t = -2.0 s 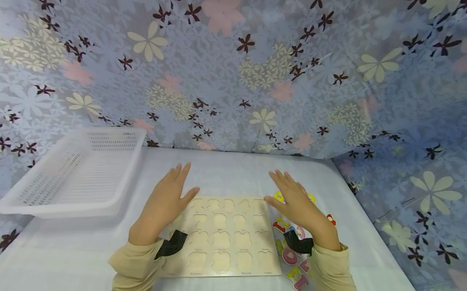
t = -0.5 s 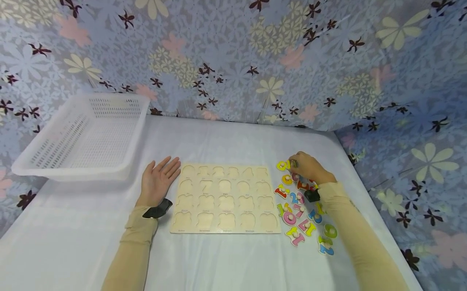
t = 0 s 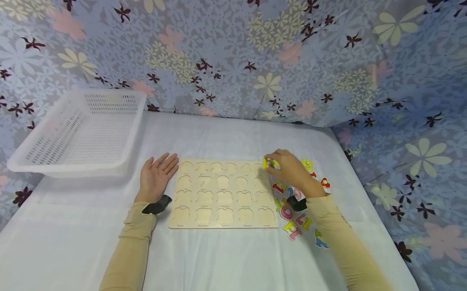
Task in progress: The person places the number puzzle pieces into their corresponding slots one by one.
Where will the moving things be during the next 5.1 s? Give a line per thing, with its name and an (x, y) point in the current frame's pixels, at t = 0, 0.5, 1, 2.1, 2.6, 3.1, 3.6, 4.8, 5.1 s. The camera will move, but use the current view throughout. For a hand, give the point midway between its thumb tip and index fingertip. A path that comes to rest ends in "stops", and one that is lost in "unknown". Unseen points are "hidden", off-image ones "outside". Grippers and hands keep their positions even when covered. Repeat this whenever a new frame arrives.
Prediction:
yellow-green number 13 piece: (271, 163) (225, 198) stops
yellow number 8 piece: (280, 163) (280, 163) (280, 163) (280, 163) (280, 162) (271, 158) (223, 182) stops
right hand: (270, 164) (226, 199) (226, 200) (280, 161) (285, 164) (275, 159) (230, 181) (266, 171) (312, 160)

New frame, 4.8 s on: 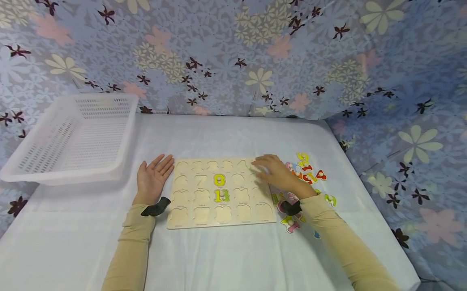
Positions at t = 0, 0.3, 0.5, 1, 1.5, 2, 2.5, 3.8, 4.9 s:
yellow number 5 piece: (303, 156) (303, 156) (303, 156) (300, 155) (263, 158) (255, 164) stops
red number 4 piece: (321, 175) (321, 175) (321, 175) (321, 175) (321, 175) (321, 175) (321, 175) (319, 165) (241, 165)
right hand: (261, 167) (307, 154) (309, 159) (305, 159) (269, 158) (258, 165) (274, 162) (320, 165) (245, 166)

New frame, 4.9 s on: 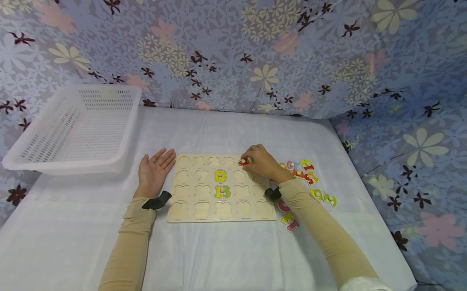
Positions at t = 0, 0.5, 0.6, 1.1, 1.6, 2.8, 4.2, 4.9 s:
red-yellow number 18 piece: (307, 166) (307, 166) (307, 166) (307, 166) (307, 166) hidden (265, 186) (224, 208)
right hand: (247, 164) (247, 162) (247, 162) (258, 158) (316, 162) unknown

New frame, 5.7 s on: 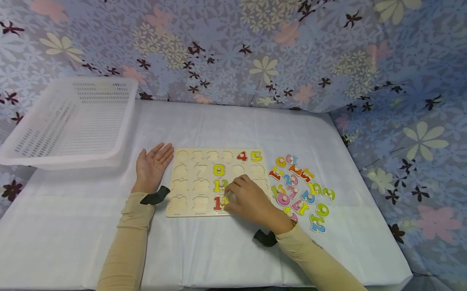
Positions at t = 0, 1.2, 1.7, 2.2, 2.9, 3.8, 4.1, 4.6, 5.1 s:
yellow-red number 15 piece: (307, 175) (307, 175) (308, 173) (310, 168) (262, 186) stops
yellow-green number 19 piece: (314, 188) (314, 188) (314, 188) (314, 188) (314, 188) (314, 188) (314, 188) (317, 189) (308, 181)
right hand: (233, 199) (309, 173) (314, 170) (313, 167) (264, 187) (270, 184) (308, 181) (316, 188) (309, 181)

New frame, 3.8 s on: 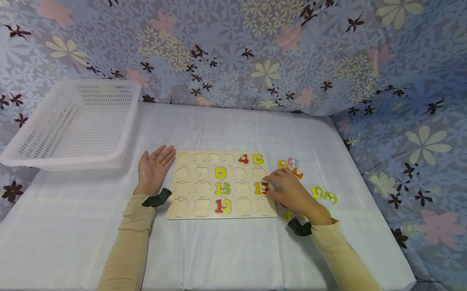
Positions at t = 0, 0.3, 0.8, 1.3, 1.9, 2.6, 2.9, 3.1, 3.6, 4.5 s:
yellow-green number 19 piece: (317, 192) (317, 192) (319, 192) (310, 184) (252, 198) (244, 205) stops
right hand: (272, 186) (310, 184) (317, 191) (310, 184) (255, 198) (245, 207) (245, 207) (254, 204) (316, 202) (325, 225)

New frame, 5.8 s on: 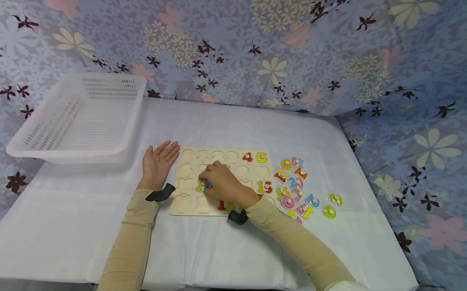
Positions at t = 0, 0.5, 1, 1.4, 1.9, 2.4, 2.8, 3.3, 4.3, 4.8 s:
green number 3 piece: (336, 200) (336, 200) (336, 200) (336, 200) (337, 198) (336, 200) (341, 200) (270, 164) (234, 154) (235, 154)
right hand: (208, 185) (212, 184) (271, 182) (334, 193) (339, 197) (339, 199) (340, 198) (273, 166) (236, 157) (236, 157)

